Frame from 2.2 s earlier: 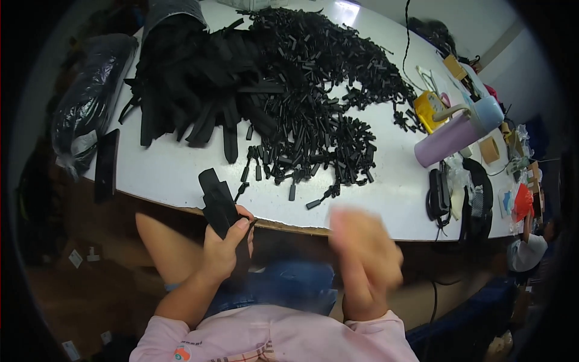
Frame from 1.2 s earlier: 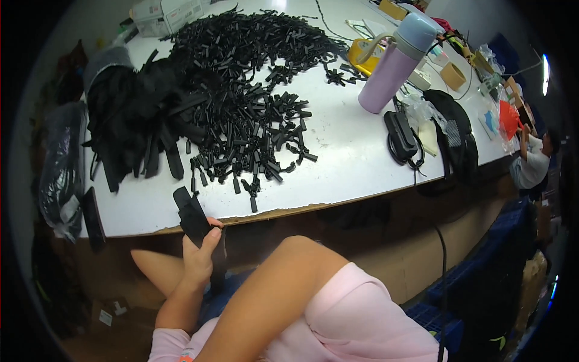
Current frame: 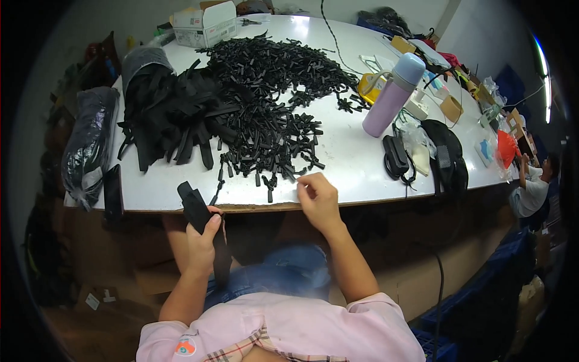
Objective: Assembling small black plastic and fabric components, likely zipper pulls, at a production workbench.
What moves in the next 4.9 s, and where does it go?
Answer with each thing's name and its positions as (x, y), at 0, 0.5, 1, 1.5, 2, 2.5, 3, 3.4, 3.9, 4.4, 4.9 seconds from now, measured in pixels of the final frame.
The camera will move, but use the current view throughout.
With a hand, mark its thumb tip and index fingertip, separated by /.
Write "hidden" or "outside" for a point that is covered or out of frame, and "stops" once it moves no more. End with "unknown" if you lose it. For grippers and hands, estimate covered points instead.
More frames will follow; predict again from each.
bundle of black zipper tapes: (197, 210) (219, 204) (224, 209) (233, 208) (233, 204) (232, 209) (229, 208) (230, 209) (233, 211) (229, 218) (233, 227)
black zipper slider with pull tab: hidden hidden (294, 169) (302, 158) (250, 201) (251, 204) (260, 216) (260, 217) (259, 217) (252, 221) (250, 224)
left hand: (218, 216)/(216, 212) (237, 216)/(240, 213) (244, 220)/(248, 217) (253, 221)/(256, 217) (256, 214)/(258, 212) (259, 224)/(259, 216) (252, 221)/(255, 214) (254, 218)/(258, 212) (253, 223)/(256, 214) (255, 236)/(252, 230) (251, 241)/(251, 235)
right hand: (301, 187)/(301, 181) (293, 183)/(292, 175) (290, 168)/(291, 161) (299, 161)/(302, 161) (261, 209)/(263, 204) (260, 219)/(262, 211) (264, 220)/(265, 220) (261, 221)/(263, 219) (262, 223)/(261, 225) (258, 229)/(260, 224) (256, 240)/(254, 228)

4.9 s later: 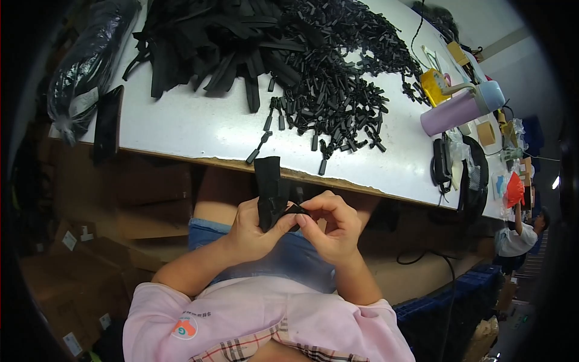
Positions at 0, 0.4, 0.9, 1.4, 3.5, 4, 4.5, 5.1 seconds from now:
bundle of black zipper tapes: (272, 196) (268, 196) (269, 186) (272, 181) (262, 184) (275, 173) (264, 186) (271, 171)
black zipper slider with pull tab: (298, 197) (303, 194) (305, 191) (308, 185) hidden hidden hidden hidden
left hand: (294, 219)/(294, 210) (291, 215)/(292, 207) (294, 204)/(296, 198) (297, 199)/(301, 193) (296, 200)/(295, 198) (291, 201)/(292, 196) (294, 207)/(297, 197) (293, 191)/(296, 192)
right hand: (300, 218)/(304, 205) (299, 214)/(306, 201) (303, 204)/(309, 194) (307, 198)/(314, 186) (301, 206)/(307, 196) (290, 198)/(294, 181) (302, 204)/(303, 204) (335, 171)/(337, 158)

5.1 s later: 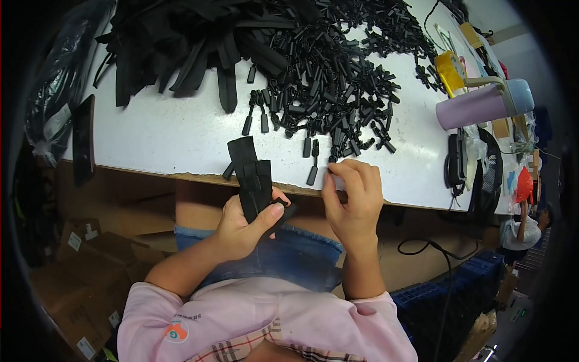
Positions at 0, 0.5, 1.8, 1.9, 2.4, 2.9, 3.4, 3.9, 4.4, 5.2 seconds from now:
bundle of black zipper tapes: (254, 183) (254, 182) (247, 189) (246, 189) (247, 188) (238, 194) (249, 180) (247, 190) (251, 186) (258, 190)
black zipper slider with pull tab: (333, 161) (336, 175) (292, 196) (292, 195) (293, 188) (290, 201) hidden hidden hidden hidden
black zipper slider with pull tab: hidden hidden (333, 151) (333, 151) (333, 151) (333, 151) (333, 151) (333, 151) (333, 151) (296, 190)
left hand: (281, 207)/(286, 204) (283, 209)/(283, 203) (283, 221)/(289, 209) (283, 221)/(290, 209) (285, 217)/(292, 207) (281, 219)/(283, 213) (275, 202)/(277, 202) (282, 223)/(281, 209) (281, 212)/(287, 205) (291, 213)/(290, 206)
right hand: (333, 177)/(335, 164) (337, 175)/(339, 172) (299, 226)/(297, 223) (299, 222)/(298, 217) (293, 220)/(290, 218) (292, 219)/(298, 210) (278, 229)/(283, 214) (294, 221)/(293, 215) (322, 192)/(328, 179) (306, 216)/(303, 203)

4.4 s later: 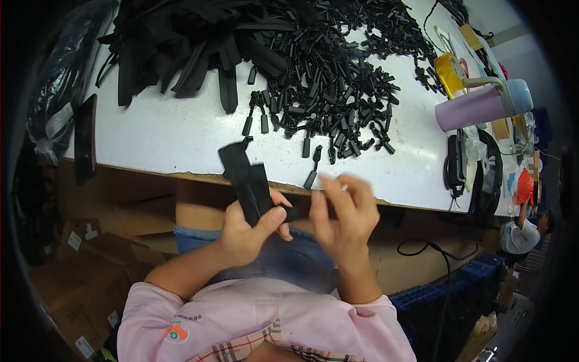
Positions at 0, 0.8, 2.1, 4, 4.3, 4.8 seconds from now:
bundle of black zipper tapes: (251, 186) (258, 189) (245, 191) (250, 181) (273, 193) (270, 192)
black zipper slider with pull tab: (332, 152) (295, 189) (297, 211) hidden hidden hidden
left hand: (281, 211)/(287, 205) (291, 213)/(289, 206) (285, 220)/(290, 208) (281, 206)/(281, 206) (290, 224)/(290, 219) (291, 229)/(294, 224)
right hand: (321, 192)/(327, 179) (305, 216)/(303, 203) (295, 223)/(294, 218) (286, 229)/(287, 213) (286, 215)/(288, 197) (296, 214)/(294, 207)

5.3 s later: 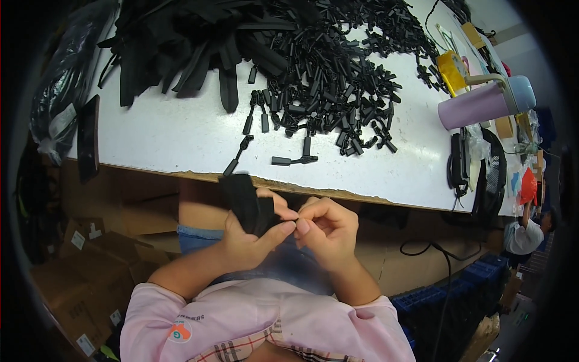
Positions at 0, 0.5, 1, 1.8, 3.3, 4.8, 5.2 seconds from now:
bundle of black zipper tapes: (250, 206) (253, 183) (245, 184) (254, 183) (248, 187) (247, 198) (252, 181)
black zipper slider with pull tab: (371, 142) (371, 142) (371, 142) (370, 158) (298, 209) hidden hidden
left hand: (291, 228)/(291, 214) (270, 207)/(278, 207) (269, 209)/(274, 203) (292, 211)/(293, 202) (288, 215)/(296, 202) (287, 220)/(289, 209) (280, 204)/(288, 197)
right hand: (298, 223)/(298, 220) outside outside (374, 172)/(378, 166) (298, 215)/(298, 213) (296, 215)/(295, 212) (318, 171)/(324, 156)

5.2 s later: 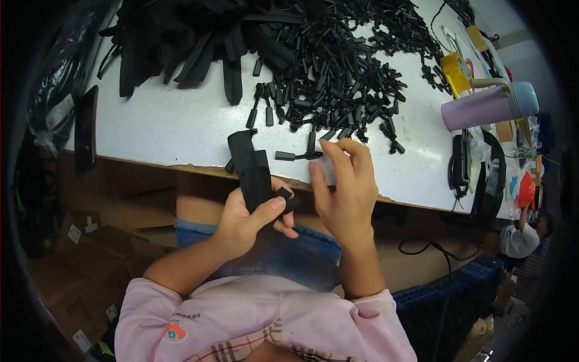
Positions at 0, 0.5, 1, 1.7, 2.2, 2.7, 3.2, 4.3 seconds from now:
bundle of black zipper tapes: (253, 176) (255, 187) (254, 181) (253, 179) (252, 180) (253, 178) (248, 171) (219, 154)
black zipper slider with pull tab: (295, 157) (305, 180) (299, 177) (302, 188) (301, 182) (300, 178) (296, 194) hidden
left hand: (282, 201)/(290, 193) (294, 207)/(293, 199) (290, 211)/(290, 203) (289, 214)/(296, 200) (289, 211)/(299, 198) (290, 208)/(297, 194) (286, 206)/(290, 203) (232, 170)/(254, 184)
right hand: (321, 167)/(328, 152) (305, 206)/(309, 196) (304, 208)/(303, 195) (304, 216)/(306, 213) (303, 210)/(304, 208) (302, 206)/(302, 203) (295, 212)/(302, 205) outside

